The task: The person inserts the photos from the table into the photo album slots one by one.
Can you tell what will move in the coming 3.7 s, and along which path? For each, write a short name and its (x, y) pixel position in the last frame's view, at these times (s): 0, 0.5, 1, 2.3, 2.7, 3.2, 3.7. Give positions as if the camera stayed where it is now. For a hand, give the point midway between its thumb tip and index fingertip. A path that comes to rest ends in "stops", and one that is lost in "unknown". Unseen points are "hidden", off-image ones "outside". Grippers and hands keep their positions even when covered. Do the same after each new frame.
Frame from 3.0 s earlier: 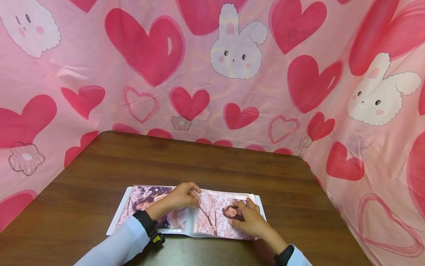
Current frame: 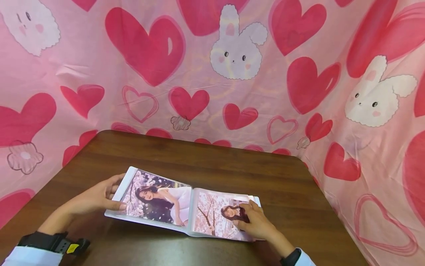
white photo album: (190, 210) (191, 209) (195, 208) (218, 208) (224, 210) (231, 208) (231, 213)
left hand: (122, 191) (121, 193) (139, 188) (191, 197) (199, 205) (202, 219) (200, 226)
right hand: (235, 217) (241, 221) (248, 223) (260, 226) (261, 226) (264, 226) (266, 227)

